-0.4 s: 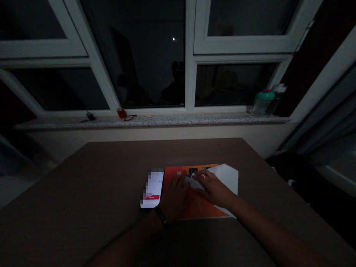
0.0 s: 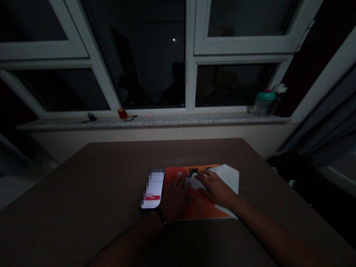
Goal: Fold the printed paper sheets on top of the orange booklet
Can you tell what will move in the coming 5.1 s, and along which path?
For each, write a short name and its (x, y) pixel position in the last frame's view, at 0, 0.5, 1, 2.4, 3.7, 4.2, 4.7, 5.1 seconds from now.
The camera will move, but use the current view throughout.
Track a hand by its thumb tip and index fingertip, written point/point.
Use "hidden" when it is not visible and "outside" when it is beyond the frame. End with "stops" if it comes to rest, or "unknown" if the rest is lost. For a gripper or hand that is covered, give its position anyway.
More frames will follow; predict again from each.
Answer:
white printed paper sheet with orange edge: (217, 185) (217, 185) (216, 186) (212, 194) (206, 196) (203, 199) stops
left hand: (193, 197)/(191, 184) (192, 198)/(190, 185) (192, 198)/(191, 185) (188, 192)/(186, 180) (192, 198)/(189, 180) (185, 196)/(190, 181) (180, 194)/(188, 182) (178, 193)/(187, 182)
right hand: (200, 189)/(194, 178) (201, 189)/(196, 177) (203, 187)/(197, 177) (204, 191)/(199, 178) (199, 204)/(189, 199) (203, 189)/(203, 190) (206, 183)/(206, 188) (208, 181)/(205, 182)

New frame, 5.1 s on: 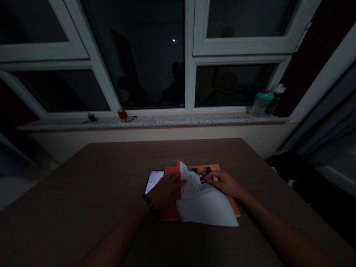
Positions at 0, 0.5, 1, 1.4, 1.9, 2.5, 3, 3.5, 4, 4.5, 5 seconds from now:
white printed paper sheet with orange edge: (201, 200) (201, 200) (201, 200) (202, 200) (201, 200) (201, 200) (201, 201) (202, 201) (193, 201) (187, 199) (186, 200)
left hand: (177, 192)/(186, 182) (177, 193)/(186, 182) (178, 193)/(186, 182) (178, 192)/(186, 182) (178, 192)/(186, 182) (178, 193)/(186, 181) (179, 194)/(187, 181) (178, 190)/(187, 181) (180, 188)/(183, 178) (185, 192)/(184, 176) (185, 192)/(184, 176)
right hand: (207, 180)/(205, 181) (207, 180)/(206, 180) (208, 181)/(205, 180) (208, 183)/(206, 180) (211, 187)/(206, 179) (220, 198)/(208, 178) (206, 196)/(200, 190) (207, 192)/(200, 187) (205, 194)/(200, 191) (199, 196)/(193, 191) (203, 211)/(192, 189)

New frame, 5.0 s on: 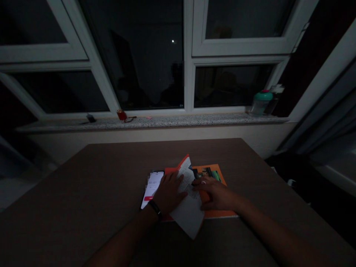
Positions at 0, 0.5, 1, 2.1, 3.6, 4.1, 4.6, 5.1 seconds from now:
white printed paper sheet with orange edge: (186, 200) (184, 198) (183, 196) (183, 195) (183, 194) stops
left hand: (185, 193)/(184, 177) (187, 196)/(185, 178) (187, 194)/(190, 180) (190, 197)/(191, 180) (189, 195)/(190, 179) stops
right hand: (203, 212)/(192, 190) (201, 192)/(192, 183) (201, 185)/(194, 182) (200, 186)/(196, 179) (198, 196)/(197, 188) (197, 196)/(195, 187) (197, 195)/(201, 193) (197, 195)/(202, 193)

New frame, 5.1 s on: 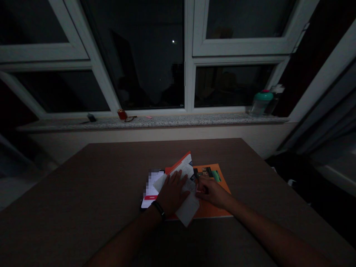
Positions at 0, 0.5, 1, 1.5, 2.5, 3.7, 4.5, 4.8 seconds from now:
white printed paper sheet with orange edge: (182, 191) (182, 192) (182, 192) (194, 194) (198, 192) (197, 193) (196, 193) (195, 196)
left hand: (188, 192)/(188, 177) (188, 193)/(188, 177) (188, 192)/(188, 177) (194, 200)/(192, 185) (191, 200)/(198, 189) (187, 194)/(191, 186) (181, 190)/(189, 186) (179, 188)/(185, 188)
right hand: (197, 195)/(202, 193) (197, 197)/(202, 194) (198, 204)/(203, 200) (202, 190)/(204, 189) (204, 184)/(203, 183) (202, 192)/(198, 188) (201, 193)/(196, 190) (201, 192)/(194, 189)

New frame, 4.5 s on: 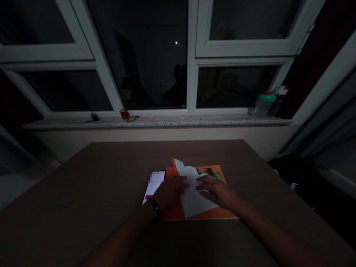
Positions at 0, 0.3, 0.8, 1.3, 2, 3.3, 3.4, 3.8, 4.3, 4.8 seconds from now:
white printed paper sheet with orange edge: (197, 194) (196, 196) (198, 196) (198, 196) (198, 196) (193, 200) (190, 201) (184, 202) stops
left hand: (182, 190)/(189, 187) (180, 188)/(186, 188) (179, 189)/(186, 188) (178, 189)/(186, 188) (177, 190)/(186, 188) (187, 192)/(190, 183) (188, 193)/(190, 183) (189, 196)/(189, 185) (192, 203)/(189, 186) (191, 203)/(191, 185)
right hand: (202, 194)/(196, 191) (202, 193)/(195, 189) (208, 179)/(203, 177) (211, 179)/(207, 180) (218, 190)/(217, 191) (202, 192)/(203, 192) (199, 197)/(200, 195) (200, 192)/(207, 191) (197, 197)/(201, 196) (198, 196)/(200, 193)

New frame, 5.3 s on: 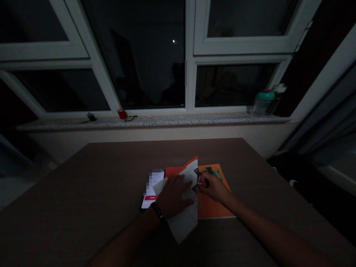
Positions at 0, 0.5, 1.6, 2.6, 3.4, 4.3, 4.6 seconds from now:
white printed paper sheet with orange edge: (181, 202) (181, 203) (181, 204) (181, 205) (181, 204) (180, 208) (179, 210)
left hand: (191, 203)/(192, 184) (192, 202)/(193, 185) (192, 198)/(193, 188) (191, 197)/(195, 184) (192, 197)/(195, 185) (192, 199)/(197, 189) (192, 198)/(195, 192)
right hand: (199, 186)/(203, 185) (199, 191)/(200, 191) (198, 191)/(200, 190) (199, 192)/(200, 190) (199, 192)/(200, 189) (199, 189)/(200, 188) (200, 194)/(199, 191)

